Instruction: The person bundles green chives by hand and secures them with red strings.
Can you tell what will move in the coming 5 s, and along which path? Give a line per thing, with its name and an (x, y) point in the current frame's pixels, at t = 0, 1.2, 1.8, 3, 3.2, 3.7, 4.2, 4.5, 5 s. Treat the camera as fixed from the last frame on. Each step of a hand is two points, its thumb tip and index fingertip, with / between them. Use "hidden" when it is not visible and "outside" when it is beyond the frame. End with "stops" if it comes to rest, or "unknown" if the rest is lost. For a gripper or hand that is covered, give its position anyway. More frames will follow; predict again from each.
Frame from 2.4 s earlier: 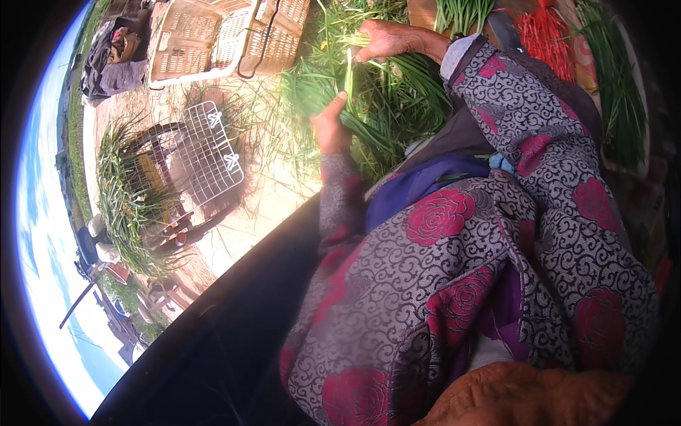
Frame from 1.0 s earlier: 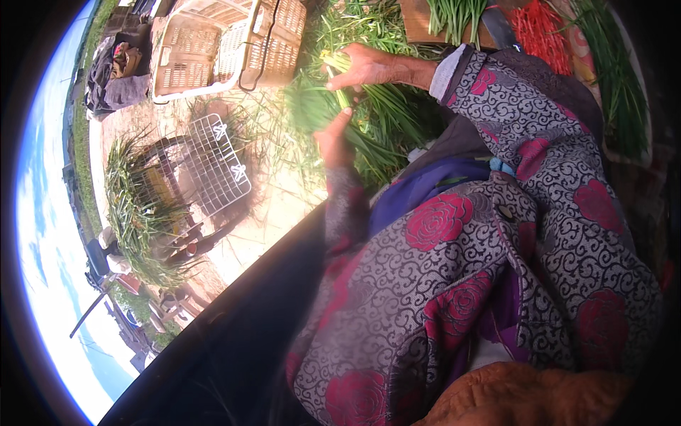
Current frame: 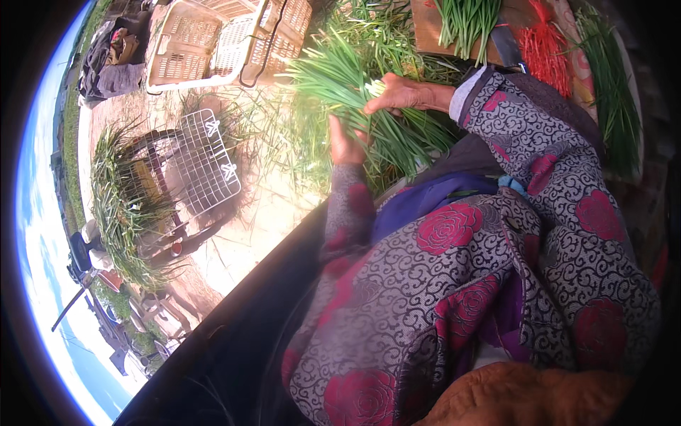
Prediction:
loose bunch of green chives: (351, 98) (329, 111) (311, 127) (326, 114) (316, 118) (322, 119) (312, 124) (300, 140) (308, 118)
aligned bunch of green chives: (415, 119) (413, 87) (430, 67) (411, 95) (415, 74) (407, 88) (425, 59) (413, 70) (420, 69)
left hand: (334, 113)/(350, 100) (350, 120)/(352, 117) (327, 127)/(331, 133) (352, 113)/(349, 105) (345, 120)/(341, 113) (355, 122)/(348, 116) (338, 133)/(333, 126) (328, 130)/(315, 123) (342, 113)/(336, 111)
right hand: (369, 113)/(377, 113) (349, 57)/(357, 56) (373, 32)/(367, 27) (353, 83)/(361, 79) (362, 47)/(369, 43) (354, 58)/(361, 62) (377, 0)/(372, 5) (364, 42)/(370, 41) (374, 36)/(374, 38)

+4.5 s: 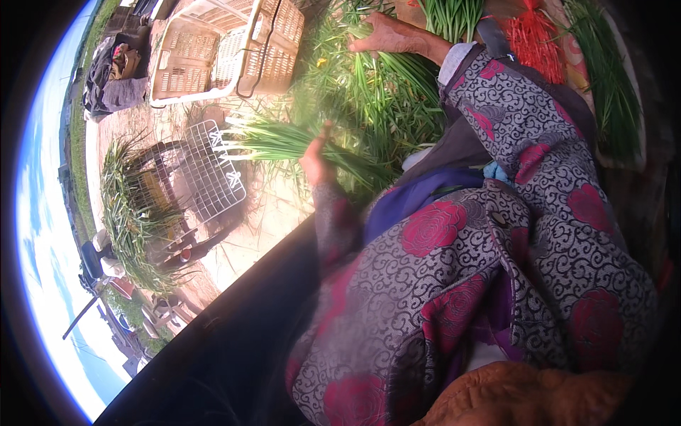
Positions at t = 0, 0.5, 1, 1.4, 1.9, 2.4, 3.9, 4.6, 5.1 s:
loose bunch of green chives: (298, 144) (304, 122) (320, 117) (306, 116) (298, 122) (298, 126) (295, 136) (288, 131) (280, 142)
aligned bunch of green chives: (404, 69) (408, 67) (398, 101) (399, 91) (395, 87) (398, 65) (385, 89) (382, 88) (418, 57)
left hand: (325, 133)/(313, 126) (337, 116)/(332, 113) (336, 110)/(342, 102) (337, 109)/(324, 100) (329, 116)/(313, 107) (341, 134)/(329, 120) (342, 157)/(335, 137) (331, 143)/(320, 119) (319, 148)/(309, 129)
right hand: (353, 45)/(360, 43) (360, 38)/(361, 40) (341, 90)/(345, 88) (347, 85)/(355, 91) (343, 84)/(341, 73) (338, 28)/(346, 30) (331, 41)/(341, 48) (332, 49)/(340, 49) outside

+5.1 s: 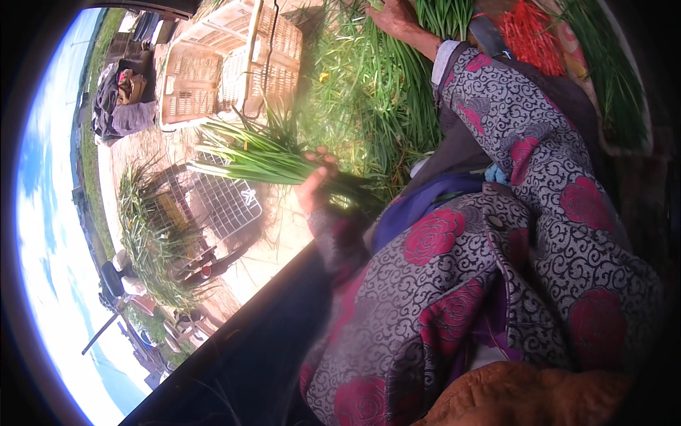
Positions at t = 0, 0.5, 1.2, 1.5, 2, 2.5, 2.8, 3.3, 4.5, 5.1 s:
loose bunch of green chives: (285, 165) (309, 127) (314, 131) (304, 134) (282, 165) (292, 161) (293, 159) (305, 155) (316, 134) (310, 132)
aligned bunch of green chives: (410, 66) (390, 112) (386, 104) (396, 93) (385, 87) (379, 107) (382, 121) (395, 76) (387, 113) (396, 103)
left hand: (322, 167)/(311, 150) (339, 126)/(327, 121) (344, 130)/(330, 124) (335, 135)/(324, 130) (320, 178)/(313, 164) (333, 176)/(326, 160) (342, 181)/(335, 163) (333, 171)/(328, 155) (335, 131)/(342, 124) (342, 132)/(331, 129)
right hand: (361, 12)/(375, 9) (345, 120)/(343, 114) (337, 99)/(338, 96) (337, 91)/(337, 83) (332, 58)/(342, 67) (324, 72)/(330, 77) (322, 94)/(339, 96) (346, 30)/(361, 36) (334, 111)/(337, 106) (347, 112)/(353, 109)

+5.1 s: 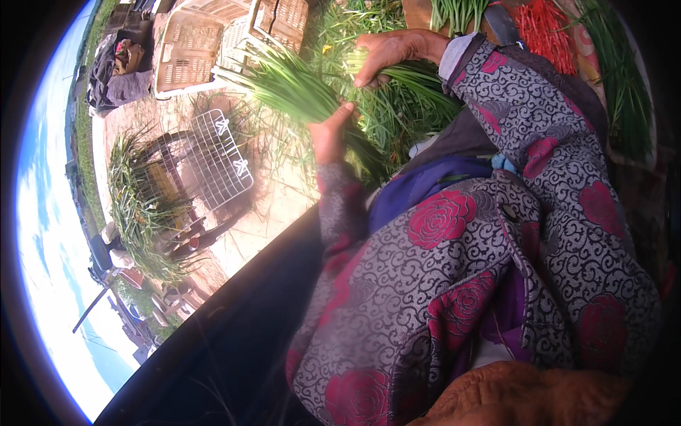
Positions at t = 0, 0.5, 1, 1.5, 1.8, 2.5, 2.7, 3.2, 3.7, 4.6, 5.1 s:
loose bunch of green chives: (314, 101) (300, 109) (328, 101) (331, 101) (312, 118) (308, 119) (296, 140) (335, 104) (333, 100) (330, 110) (330, 114)
aligned bunch of green chives: (410, 79) (417, 72) (391, 64) (386, 79) (421, 39) (433, 37) (409, 40) (395, 77) (430, 52) (424, 58) (423, 62)
left hand: (348, 104)/(337, 99) (335, 112)/(325, 108) (362, 121)/(357, 107) (353, 119)/(361, 114) (337, 129)/(339, 116) (332, 130)/(334, 126) (315, 137)/(318, 135) (359, 116)/(353, 105) (348, 108)/(364, 107) (348, 120)/(344, 115) (348, 130)/(346, 128)
right hand: (357, 82)/(363, 80) (364, 60)/(365, 51) (341, 29)/(340, 28) (328, 41)/(326, 43) outside outside outside (331, 41)/(336, 38) outside (384, 8)/(381, 1) (376, 17)/(374, 6)

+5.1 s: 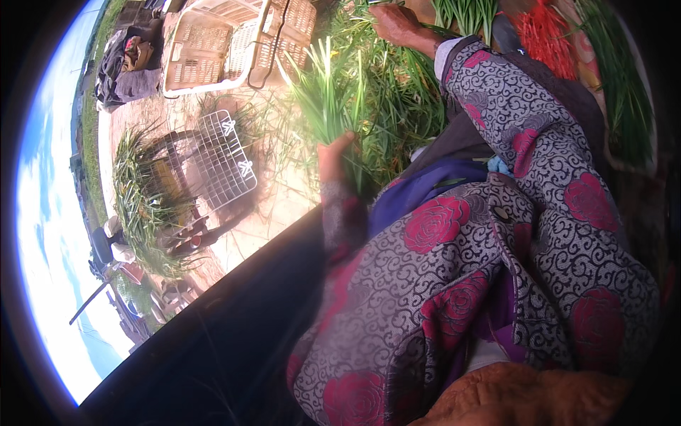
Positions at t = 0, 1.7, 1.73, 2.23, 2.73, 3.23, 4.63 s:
aligned bunch of green chives: (421, 69) (382, 91) (376, 96) (395, 77) (406, 73) (386, 86) (431, 58)
left hand: (347, 133)/(346, 131) (355, 122)/(351, 121) (356, 122)/(352, 121) (344, 122)/(350, 123) (342, 132)/(344, 130) (359, 127)/(355, 118) (341, 109)/(347, 106)
right hand: (377, 25)/(375, 14) (328, 61)/(326, 50) (329, 61)/(328, 50) (355, 39)/(352, 29) (366, 27)/(369, 22) (337, 60)/(344, 59) outside

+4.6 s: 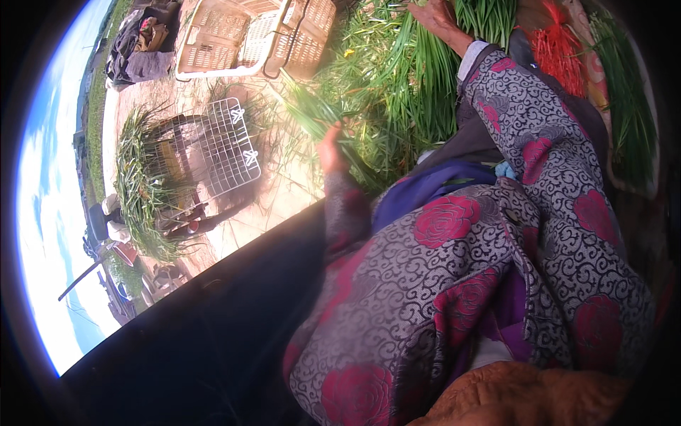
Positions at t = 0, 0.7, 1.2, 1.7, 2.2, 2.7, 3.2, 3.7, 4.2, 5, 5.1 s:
loose bunch of green chives: (323, 122) (334, 101) (323, 118) (347, 108) (326, 120) (336, 117) (319, 121) (334, 113) stops
aligned bunch of green chives: (434, 66) (397, 105) (407, 76) (398, 88) (432, 69) (400, 101) (409, 73) (416, 71) (396, 94) (413, 83) (410, 74)
left hand: (344, 114)/(350, 112) (357, 102)/(350, 96) (347, 124)/(335, 116) (367, 122)/(366, 114) (341, 123)/(340, 125) (357, 129)/(351, 124) (340, 124)/(334, 122) (355, 125)/(349, 122) stops
right hand: (417, 3)/outside (358, 89)/(350, 83) (374, 37)/(364, 38) (344, 63)/(345, 59) (386, 23)/(389, 9) (357, 79)/(351, 71) (373, 33)/(378, 15) (371, 29)/(372, 21) (352, 70)/(354, 70) (372, 39)/(376, 34) (368, 42)/(370, 37)

